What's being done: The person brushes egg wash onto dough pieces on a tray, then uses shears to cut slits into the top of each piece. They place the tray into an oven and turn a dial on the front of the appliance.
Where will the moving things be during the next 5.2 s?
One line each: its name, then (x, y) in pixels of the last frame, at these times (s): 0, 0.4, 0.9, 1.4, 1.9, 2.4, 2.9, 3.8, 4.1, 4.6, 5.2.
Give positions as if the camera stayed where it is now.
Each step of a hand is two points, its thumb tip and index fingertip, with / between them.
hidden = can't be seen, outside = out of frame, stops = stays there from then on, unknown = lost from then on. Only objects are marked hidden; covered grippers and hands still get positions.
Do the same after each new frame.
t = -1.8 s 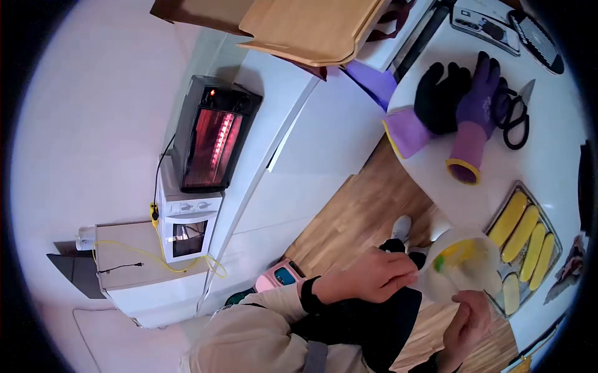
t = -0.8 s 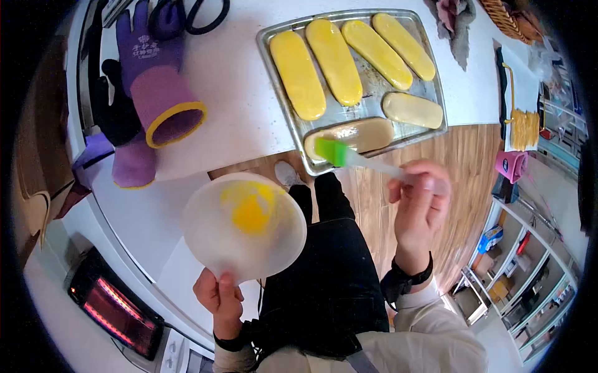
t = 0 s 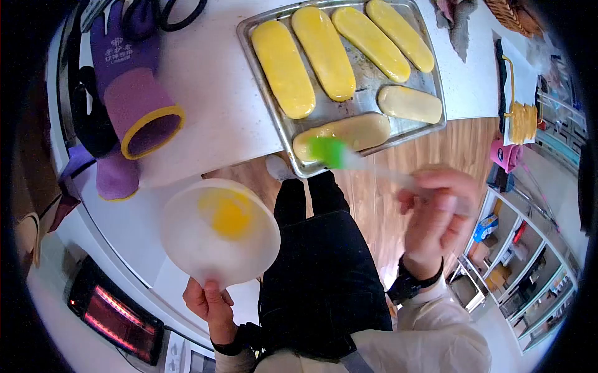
translucent plastic bowl: (220, 232) (212, 232) (217, 227) (219, 230) (253, 219) (247, 220) (244, 221) (237, 226) (235, 225) (233, 223) (248, 221)
green silicone pastry brush: (381, 172) (430, 148) (414, 167) (420, 160) (284, 219) (385, 179) (369, 181) (388, 170) (421, 169) (431, 147) (439, 202)
left hand: (206, 278)/(212, 267) (200, 277)/(202, 262) (207, 278)/(207, 262) (201, 275)/(212, 265) (229, 269)/(228, 274) (227, 270)/(229, 265) (224, 270)/(229, 264) (221, 272)/(227, 262) (218, 270)/(224, 264) (217, 269)/(223, 264) (224, 273)/(229, 263)
right hand: (432, 185)/(421, 170) (480, 169)/(465, 158) (472, 195)/(453, 179) (455, 183)/(446, 171) (313, 248)/(304, 235) (455, 188)/(431, 174) (436, 200)/(417, 186) (431, 187)/(418, 172) (472, 195)/(457, 181) (467, 167)/(458, 155) (499, 217)/(482, 204)

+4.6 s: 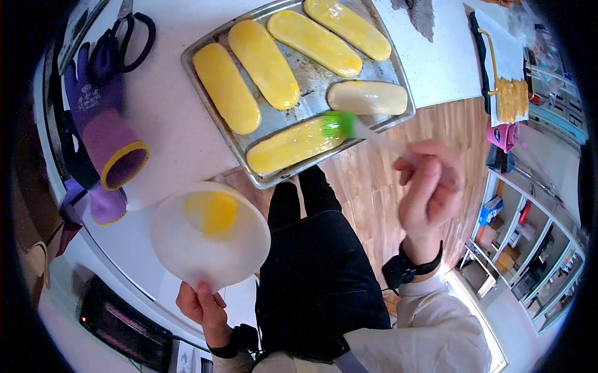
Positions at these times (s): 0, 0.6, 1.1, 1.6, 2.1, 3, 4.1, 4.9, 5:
translucent plastic bowl: (210, 235) (222, 233) (253, 217) (242, 215) (237, 213) (229, 230) (238, 234) (301, 205) (314, 204)
green silicone pastry brush: (386, 143) (403, 201) (277, 225) (417, 116) (411, 118) (405, 112) (390, 96) (328, 209) (316, 235)
left hand: (197, 278)/(206, 273) (202, 281)/(211, 272) (226, 277)/(225, 278) (219, 269)/(226, 264) (219, 269)/(227, 261) (216, 285)/(219, 275) (226, 288)/(233, 278) (273, 270)/(267, 277) (281, 269)/(274, 277)
right hand: (432, 159)/(420, 147) (478, 213)/(456, 199) (323, 248)/(310, 235) (474, 129)/(455, 119) (452, 132)/(442, 119) (429, 126)/(426, 112) (409, 104)/(403, 95) (368, 242)/(359, 234) (362, 242)/(352, 235)

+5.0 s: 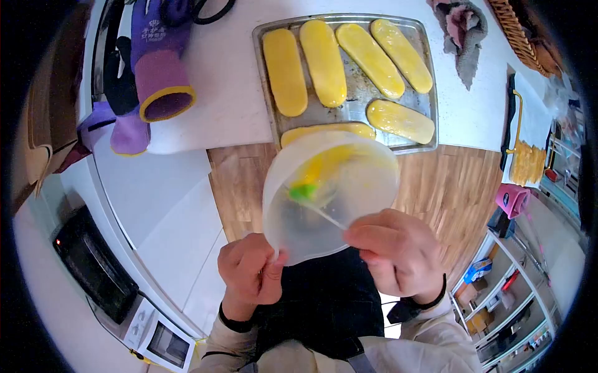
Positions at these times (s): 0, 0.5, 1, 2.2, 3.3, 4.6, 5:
translucent plastic bowl: (330, 196) (306, 199) (287, 205) (266, 204) (253, 215) (275, 197) (271, 195)
green silicone pastry brush: (329, 217) (459, 156) (446, 144) (479, 161) (446, 168) (470, 163) (458, 158)
left hand: (281, 246)/(272, 251) (272, 247)/(269, 246) (259, 245)/(260, 248) (243, 245)/(245, 241) (233, 261)/(236, 248) (246, 242)/(250, 236) (243, 241)/(247, 234)
right hand: (367, 236)/(362, 224) (503, 181)/(490, 167) (480, 159)/(473, 150) (496, 178)/(496, 168) (455, 189)/(457, 181) (498, 184)/(490, 171) (481, 173)/(476, 164)

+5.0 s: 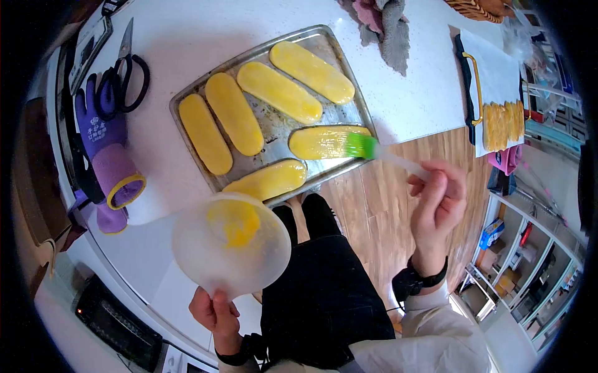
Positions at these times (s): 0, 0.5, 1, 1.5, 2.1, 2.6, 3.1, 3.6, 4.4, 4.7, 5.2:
translucent plastic bowl: (231, 244) (230, 247) (256, 218) (243, 223) (236, 234) (236, 230) (248, 223) (234, 221) (211, 244) (203, 244) (196, 248)
green silicone pastry brush: (400, 161) (385, 147) (273, 212) (377, 134) (366, 121) (391, 158) (232, 256) (305, 168) (300, 102) (352, 111) (353, 61)
left hand: (214, 289)/(221, 281) (211, 288)/(222, 287) (228, 277)/(229, 280) (218, 277)/(226, 274) (212, 281)/(224, 277) (213, 279)/(225, 279) (228, 278)/(228, 282) (214, 277)/(215, 287) (190, 290)/(200, 280) (183, 289)/(199, 281) (183, 289)/(191, 280)
right hand: (431, 171)/(424, 161) (423, 157)/(418, 147) (312, 235)/(291, 220) (466, 155)/(439, 136) (405, 129)/(395, 115) (477, 179)/(452, 153) (263, 279)/(243, 270) (412, 218)/(378, 185) (335, 95)/(324, 85) (411, 117)/(392, 105) (422, 56)/(399, 49)

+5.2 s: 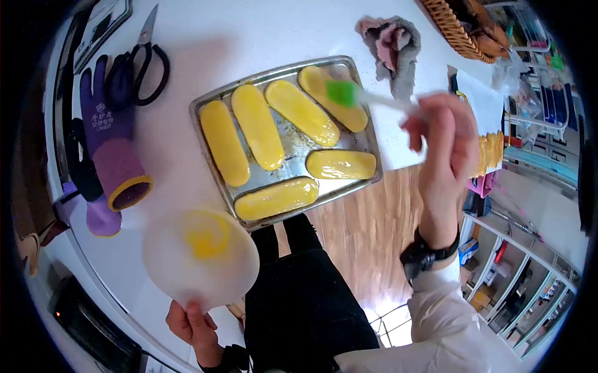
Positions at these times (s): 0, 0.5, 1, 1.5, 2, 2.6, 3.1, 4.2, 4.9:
translucent plastic bowl: (201, 258) (206, 259) (216, 258) (219, 262) (225, 264) (223, 257) (217, 266) (204, 272) (205, 273)
green silicone pastry brush: (388, 103) (369, 75) (416, 126) (406, 133) (270, 300) (218, 283) (248, 272) (344, 201) (352, 212)
left hand: (188, 300)/(194, 290) (194, 305)/(196, 292) (205, 308)/(202, 290) (208, 308)/(210, 293) (206, 309)/(210, 305) (205, 304)/(202, 311) (198, 308)/(202, 310) (191, 312)/(197, 306) (190, 310)/(197, 306)
right hand: (442, 109)/(425, 100) (400, 77)/(391, 68) (459, 137)/(444, 128) (441, 146)/(429, 133) (316, 315)/(308, 305) (246, 298)/(228, 291) (303, 300)/(283, 290) (385, 207)/(374, 200) (409, 224)/(393, 211)

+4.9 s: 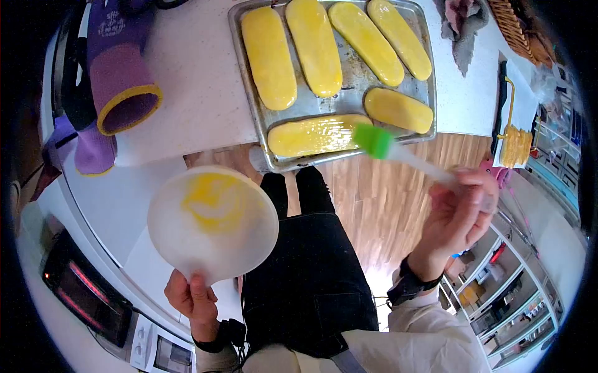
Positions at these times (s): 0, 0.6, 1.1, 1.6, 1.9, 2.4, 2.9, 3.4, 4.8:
translucent plastic bowl: (213, 224) (215, 223) (211, 216) (271, 183) (264, 183) (229, 193) (205, 208) (205, 213) (269, 276)
green silicone pastry brush: (419, 164) (378, 177) (456, 180) (285, 201) (259, 215) (352, 178) (344, 110) (350, 114) (398, 103)
left hand: (190, 272)/(200, 265) (193, 271)/(199, 264) (189, 271)/(200, 268) (223, 260)/(216, 260) (219, 261)/(214, 262) (206, 262)/(202, 263) (178, 262)/(188, 256) (182, 269)/(192, 261) (241, 326)/(240, 322)
right hand: (482, 189)/(463, 172) (442, 196)/(423, 181) (506, 213)/(498, 199) (331, 215)/(322, 205) (301, 223)/(286, 208) (462, 179)/(424, 159) (369, 163)/(359, 147) (381, 164)/(371, 150) (405, 156)/(405, 137)

